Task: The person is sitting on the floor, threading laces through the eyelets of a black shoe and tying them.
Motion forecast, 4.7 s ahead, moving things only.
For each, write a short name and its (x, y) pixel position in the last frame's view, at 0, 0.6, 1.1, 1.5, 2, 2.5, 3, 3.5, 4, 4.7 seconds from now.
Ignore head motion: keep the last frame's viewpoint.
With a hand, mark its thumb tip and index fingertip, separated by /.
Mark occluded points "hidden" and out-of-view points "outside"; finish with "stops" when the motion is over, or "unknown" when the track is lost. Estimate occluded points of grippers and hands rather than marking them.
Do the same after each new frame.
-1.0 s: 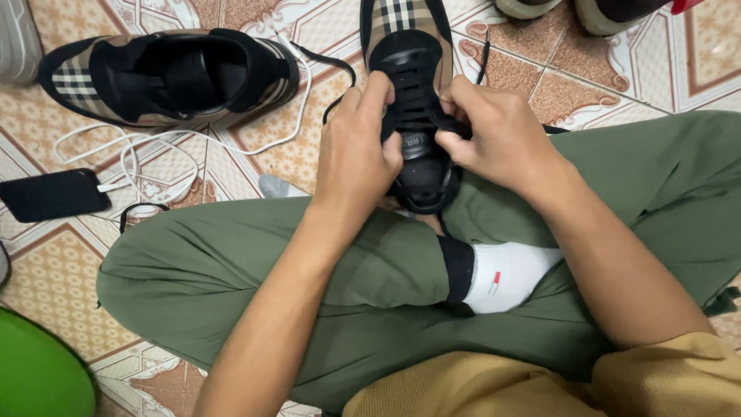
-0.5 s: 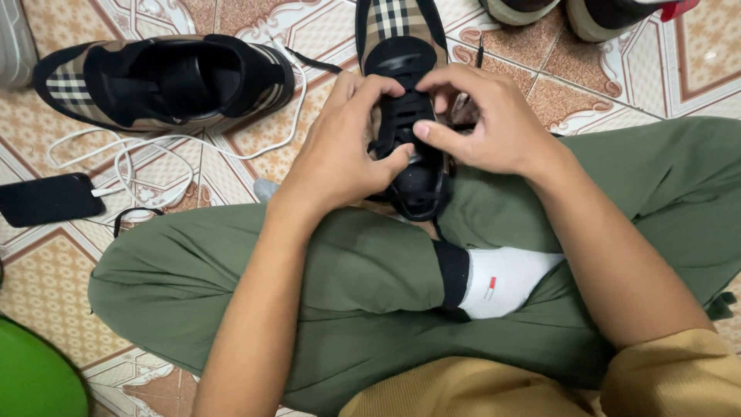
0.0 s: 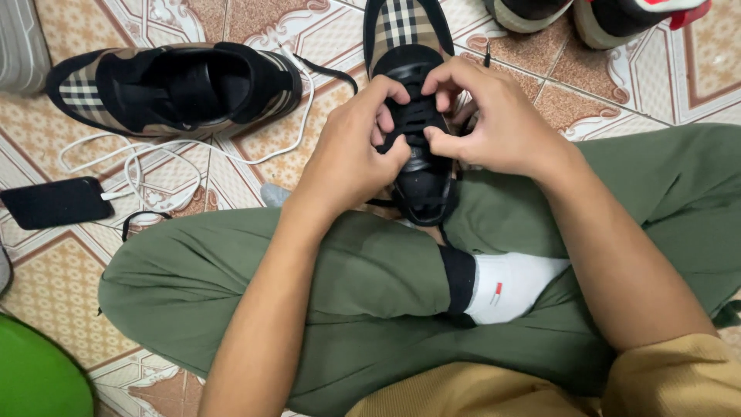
black and plaid sneaker: (413, 107) (405, 104) (406, 122) (403, 129) (404, 129) (402, 115) (398, 108) stops
black shoelace: (415, 119) (410, 117) (410, 129) (409, 138) (411, 141) (403, 121) (401, 117) (402, 117) (400, 118) (396, 125)
left hand: (399, 145)/(404, 105) (399, 155)/(404, 149) (401, 151)/(404, 160) (397, 164)/(398, 170) (395, 165)/(392, 145) (384, 147)/(380, 114) (387, 160)/(383, 112) (388, 150)/(378, 99) (387, 151)/(386, 106) (377, 142)/(379, 138)
right hand: (439, 138)/(433, 95) (431, 151)/(443, 122) (430, 155)/(441, 130) (439, 159)/(439, 135) (433, 164)/(435, 131) (433, 181)/(427, 106) (434, 174)/(428, 119) (422, 156)/(427, 123) (415, 145)/(433, 131) (411, 148)/(408, 131)

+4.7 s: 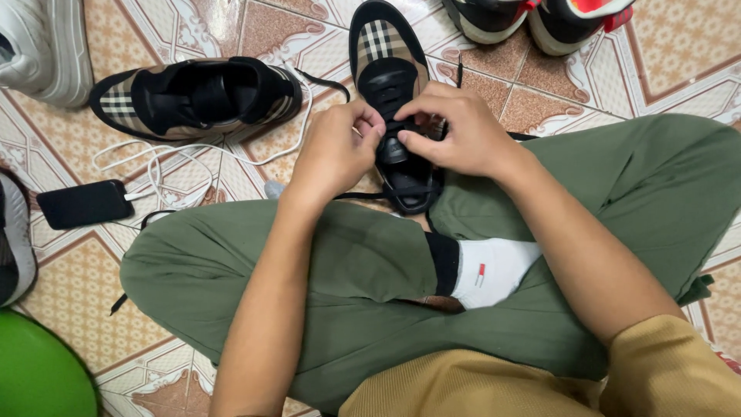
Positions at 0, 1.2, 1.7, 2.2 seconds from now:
left hand: (377, 136)/(378, 133) (376, 124)/(376, 119) (381, 160)/(370, 122) (381, 156)/(367, 122)
right hand: (406, 138)/(403, 124) (405, 124)/(406, 109) (410, 115)/(403, 107) (408, 114)/(396, 102)

